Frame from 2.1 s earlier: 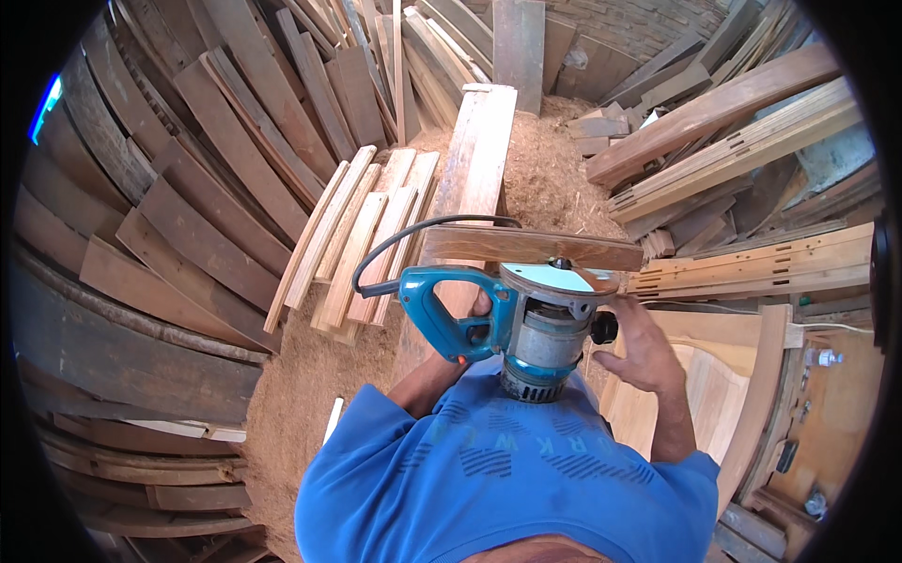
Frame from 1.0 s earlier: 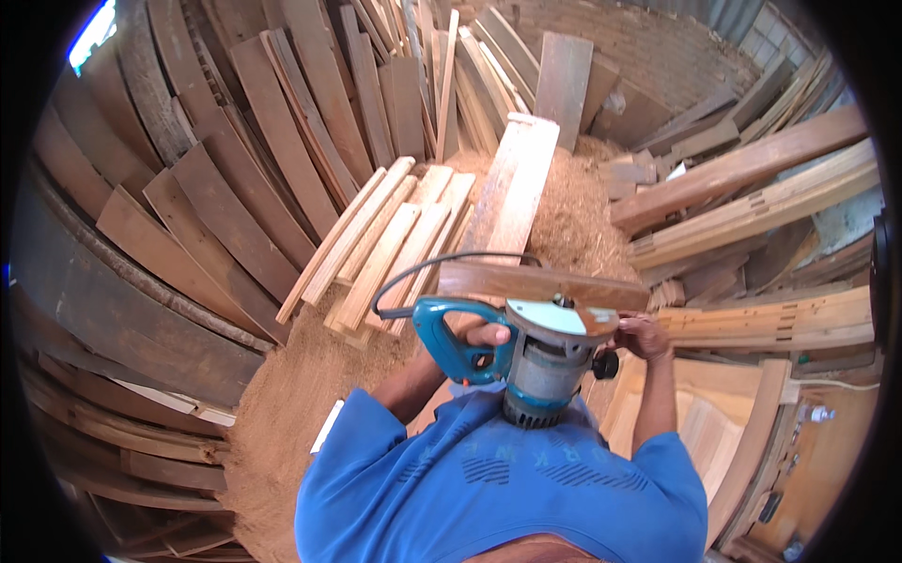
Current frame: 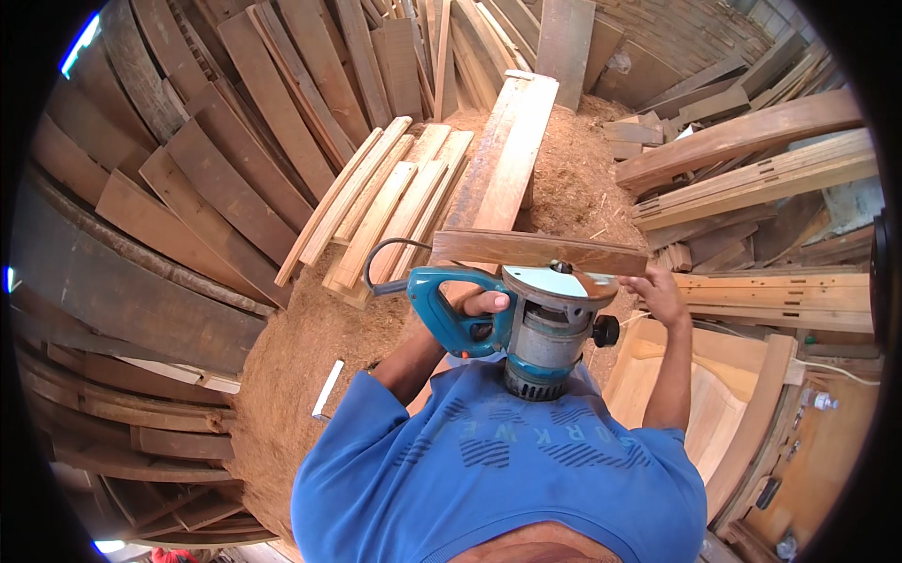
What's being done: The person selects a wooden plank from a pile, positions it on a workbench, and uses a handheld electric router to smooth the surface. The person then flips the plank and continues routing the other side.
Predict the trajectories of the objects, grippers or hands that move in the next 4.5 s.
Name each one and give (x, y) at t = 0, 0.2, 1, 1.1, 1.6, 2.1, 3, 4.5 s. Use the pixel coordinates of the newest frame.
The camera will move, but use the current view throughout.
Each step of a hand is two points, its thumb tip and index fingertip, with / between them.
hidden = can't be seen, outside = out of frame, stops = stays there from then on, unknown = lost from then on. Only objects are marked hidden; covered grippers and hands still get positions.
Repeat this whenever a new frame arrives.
teal electric router with wooden fence: (530, 314) (538, 317) (529, 326) (527, 327) (517, 323) (507, 320) (508, 314) (510, 312)
left hand: (499, 294)/(517, 281) (511, 294)/(524, 282) (510, 314)/(513, 292) (509, 316)/(513, 290) unknown
right hand: (632, 274)/(626, 264) (683, 271)/(679, 254) (557, 278)/(562, 261) (556, 281)/(560, 262) (591, 262)/(592, 240) (579, 354)/(582, 330) (564, 370)/(547, 328) (588, 319)/(582, 304)

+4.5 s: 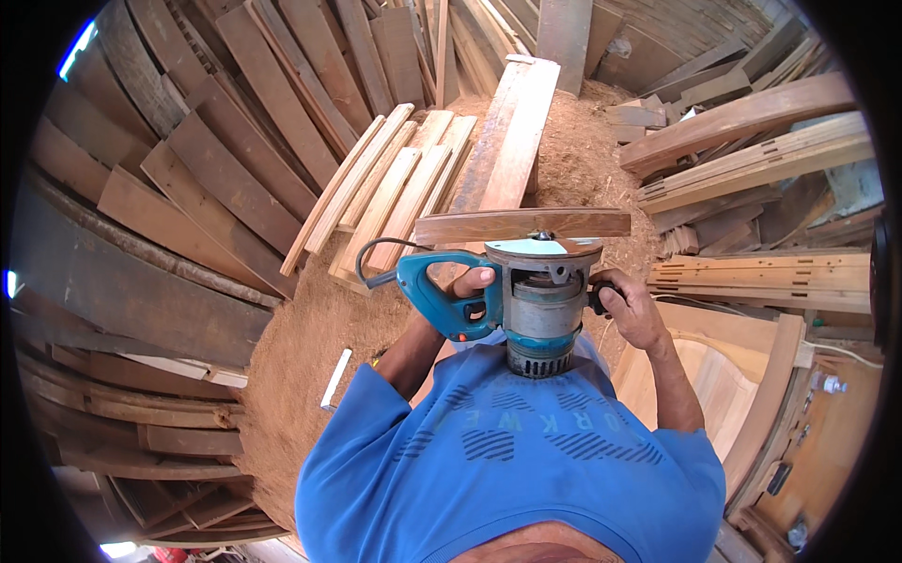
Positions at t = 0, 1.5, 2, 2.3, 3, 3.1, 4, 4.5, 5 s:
teal electric router with wooden fence: (520, 290) (517, 302) (518, 297) (520, 292) (535, 297) (534, 298) (535, 315) (540, 311) (524, 297)
right hand: (600, 294)/(592, 281) (590, 239)/(576, 234) (581, 239)/(565, 238) (621, 306)/(613, 280) (591, 324)/(592, 297) (590, 324)/(591, 299) (575, 275)/(562, 230) (581, 265)/(566, 229) (592, 320)/(595, 291)

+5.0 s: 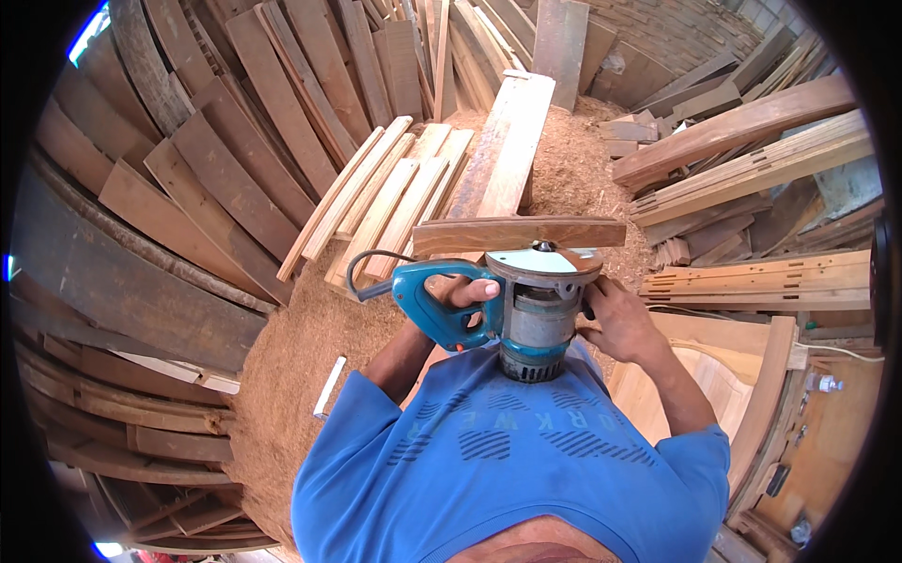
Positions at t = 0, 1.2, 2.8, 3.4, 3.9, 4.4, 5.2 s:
teal electric router with wooden fence: (520, 298) (499, 304) (514, 314) (507, 298) (517, 305) (525, 304) (525, 300)
left hand: (499, 293)/(508, 265) (478, 299)/(490, 266) (490, 321)/(508, 266) (494, 288)/(502, 260) (501, 285)/(511, 268) stops
right hand: (587, 321)/(590, 293) (573, 320)/(580, 293) (581, 320)/(580, 311) (589, 239)/(575, 233) (569, 251)/(553, 257) (578, 255)/(559, 259) (619, 296)/(609, 272)

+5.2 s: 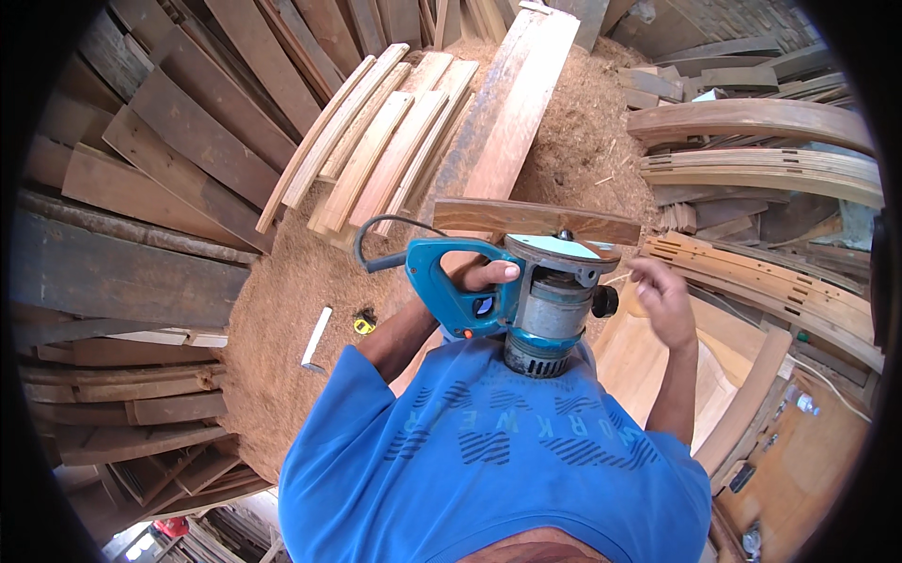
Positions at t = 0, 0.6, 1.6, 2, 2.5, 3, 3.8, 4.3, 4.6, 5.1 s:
left hand: (517, 267)/(528, 246) (516, 270)/(529, 250) (507, 266)/(523, 250) (509, 260)/(525, 252) (511, 261)/(529, 254) (514, 260)/(531, 253) (516, 259)/(533, 252) (514, 263)/(531, 257) (512, 263)/(529, 257) (507, 272)/(524, 265)
right hand: (636, 293)/(629, 264) (588, 319)/(591, 303) (590, 314)/(592, 287) (607, 306)/(589, 280) (584, 338)/(550, 293) (583, 351)/(565, 317) (612, 288)/(596, 270) (591, 311)/(596, 278) (593, 316)/(596, 282) (591, 317)/(591, 296)

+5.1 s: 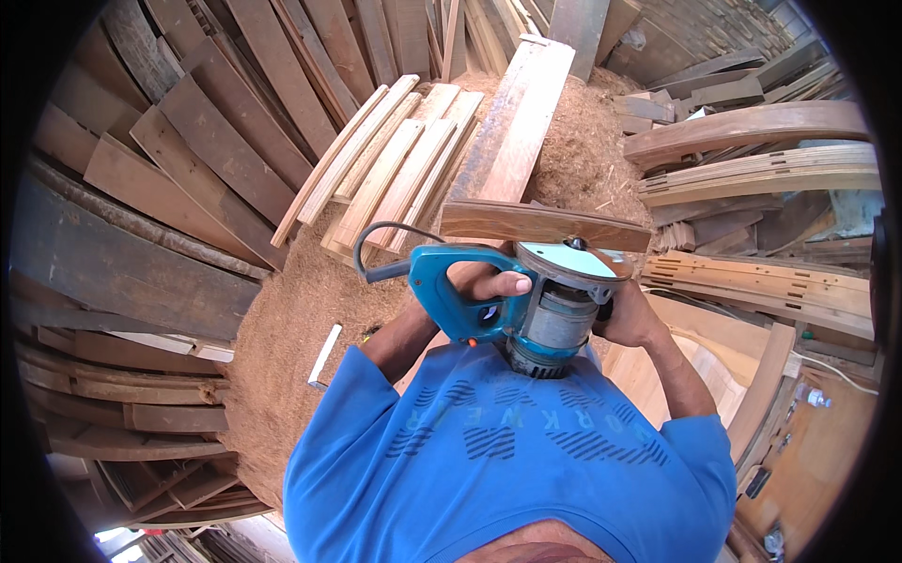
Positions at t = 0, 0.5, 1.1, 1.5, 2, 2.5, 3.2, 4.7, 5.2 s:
teal electric router with wooden fence: (544, 296) (537, 287) (520, 273) (529, 280) (527, 281) (525, 279) (560, 210) (607, 195) (615, 86)
left hand: (514, 269)/(529, 268) (510, 263)/(527, 265) (499, 251)/(519, 259) (504, 267)/(515, 248) (504, 267)/(510, 246) (503, 266)/(508, 250) (523, 190)/(560, 183) (517, 141)/(495, 136) (506, 147)/(487, 142)
right hand: (595, 319)/(593, 299) (592, 303)/(595, 283) (585, 298)/(592, 274) (591, 300)/(595, 277) (593, 301)/(595, 282) (589, 301)/(585, 281) (567, 298)/(554, 295) (618, 202)/(619, 201) (617, 113)/(621, 107)

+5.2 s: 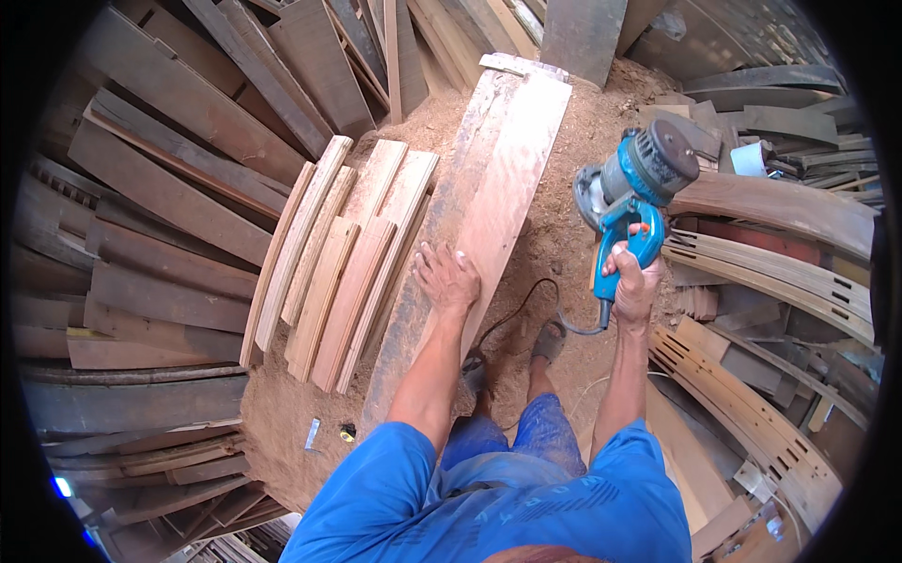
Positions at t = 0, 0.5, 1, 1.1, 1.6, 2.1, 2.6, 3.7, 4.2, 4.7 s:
teal electric router with wooden fence: (631, 183) (584, 128) (574, 131) (574, 127) (579, 109) (584, 86) (591, 67) (563, 151) (576, 116) (590, 60)
left hand: (461, 255)/(439, 242) (469, 264)/(444, 249) (474, 265)/(457, 246) stops
right hand: (621, 248)/(633, 226) (552, 199)/(569, 178) (531, 198)/(548, 182) (532, 194)/(548, 178) (545, 169)/(558, 154) (554, 142)/(568, 126) (565, 114)/(578, 97) (516, 221)/(534, 207) (538, 178)/(553, 163) (564, 112)/(576, 96)

